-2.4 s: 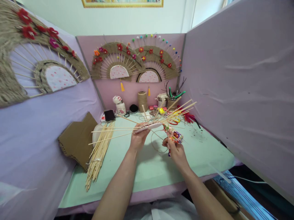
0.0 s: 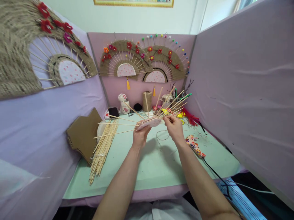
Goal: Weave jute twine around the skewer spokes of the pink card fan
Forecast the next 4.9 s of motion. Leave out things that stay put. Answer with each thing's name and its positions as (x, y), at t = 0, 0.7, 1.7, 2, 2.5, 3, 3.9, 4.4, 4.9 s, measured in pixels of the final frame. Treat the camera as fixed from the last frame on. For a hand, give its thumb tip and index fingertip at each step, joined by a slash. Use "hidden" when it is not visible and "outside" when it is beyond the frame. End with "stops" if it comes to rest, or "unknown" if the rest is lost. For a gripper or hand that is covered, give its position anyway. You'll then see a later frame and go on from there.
length of jute twine: (162, 133) (161, 133) (158, 135) (151, 134) (154, 135) (156, 136) stops
left hand: (150, 125)/(145, 122) (149, 125)/(143, 120) (141, 121)/(142, 120) (147, 123)/(146, 120) (150, 125)/(149, 120) (148, 124)/(147, 120) (146, 122)/(144, 119) stops
right hand: (164, 116)/(163, 120) (163, 118)/(164, 124) (160, 127)/(161, 123) (155, 126)/(155, 119) (153, 123)/(148, 122) (158, 123)/(156, 116) (161, 123)/(163, 116) (161, 121)/(161, 115) (161, 120)/(159, 116)

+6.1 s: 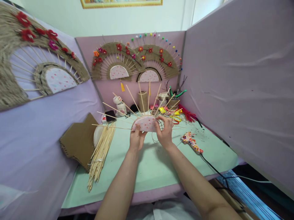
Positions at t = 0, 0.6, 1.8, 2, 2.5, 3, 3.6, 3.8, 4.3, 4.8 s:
pink card fan with skewer spokes: (145, 123) (140, 121) (146, 120) (144, 121) (142, 121) (142, 120) (143, 120) (144, 121) (151, 125) (153, 125)
floral patterned glue gun: (192, 142) (192, 142) (192, 142) (192, 142) (192, 142) (192, 142) (192, 137) (198, 131) (184, 136) (183, 136)
length of jute twine: (154, 136) (155, 129) (157, 131) (154, 132) (150, 133) (156, 129) (157, 129) (156, 130) (157, 141) (158, 144)
left hand: (139, 123)/(140, 119) (129, 122)/(131, 119) (148, 120)/(147, 121) (144, 122)/(143, 123) (142, 121)/(143, 123) (142, 122)/(142, 122) (143, 123)/(143, 123) (144, 123)/(144, 122) (152, 126)/(151, 124) (155, 128)/(155, 126)
right hand: (158, 122)/(159, 117) (159, 124)/(159, 130) (156, 125)/(158, 123) (155, 126)/(158, 127) (149, 134)/(147, 136) (174, 136)/(174, 132) (189, 140)/(191, 138) (196, 136)/(191, 135) (177, 141)/(176, 144) (176, 140)/(175, 145)

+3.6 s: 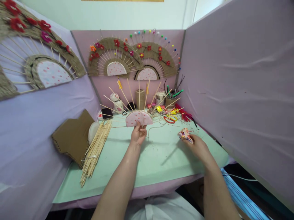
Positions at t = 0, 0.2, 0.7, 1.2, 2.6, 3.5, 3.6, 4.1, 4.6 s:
pink card fan with skewer spokes: (139, 119) (139, 119) (146, 123) stops
floral patterned glue gun: (186, 136) (191, 131) (176, 135) stops
length of jute twine: (152, 128) (151, 128) (151, 139) stops
left hand: (138, 121)/(139, 121) (139, 121)/(139, 120) (146, 125)/(146, 123) (149, 127)/(150, 124) (151, 127)/(151, 125) (150, 127)/(150, 124) (150, 127)/(150, 124) stops
right hand: (183, 139)/(185, 137) (189, 135)/(184, 135) (169, 139)/(169, 142) (169, 139)/(168, 144) (170, 137)/(172, 147) (171, 137)/(173, 147) (171, 137)/(173, 147) (171, 138)/(174, 149) (171, 138)/(174, 150)

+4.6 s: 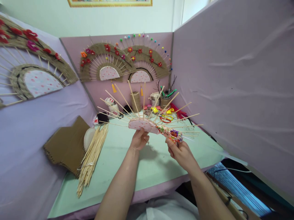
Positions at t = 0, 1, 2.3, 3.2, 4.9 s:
left hand: (144, 127)/(144, 125) (143, 125)/(143, 124) (140, 124)/(141, 124) (139, 123)/(141, 124) (138, 124)/(139, 123)

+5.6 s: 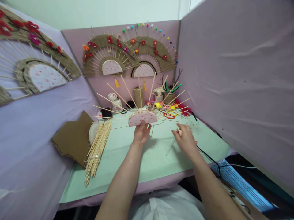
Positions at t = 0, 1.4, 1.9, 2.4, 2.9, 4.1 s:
right hand: (172, 130)/(174, 124) (160, 118)/(159, 120) (160, 121)/(160, 122) (158, 123)/(158, 125) (156, 125)/(155, 127) (157, 127)/(158, 125)

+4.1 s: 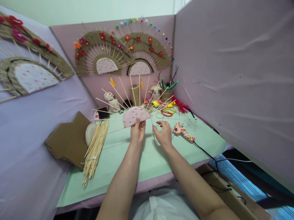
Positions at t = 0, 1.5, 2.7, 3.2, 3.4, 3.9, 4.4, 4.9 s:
pink card fan with skewer spokes: (136, 116) (145, 118) (145, 117) (144, 117) (144, 117) (146, 118) (149, 119) (150, 119)
length of jute twine: (153, 129) (154, 130) (158, 128) (156, 131) (156, 131) (156, 132) (157, 140) (157, 141)
left hand: (139, 117)/(136, 118) (149, 121)/(145, 117) (148, 120)/(145, 118) (146, 119)/(143, 117) (147, 119)/(144, 117) (150, 120)/(147, 118) (154, 121)/(150, 117) (154, 122)/(151, 118)
right hand: (155, 125)/(156, 123) (155, 125)/(160, 113) (166, 120)/(166, 121) (160, 123)/(161, 117) (159, 123)/(161, 117) (159, 123)/(165, 114) (156, 121)/(161, 111) (154, 121)/(157, 112)

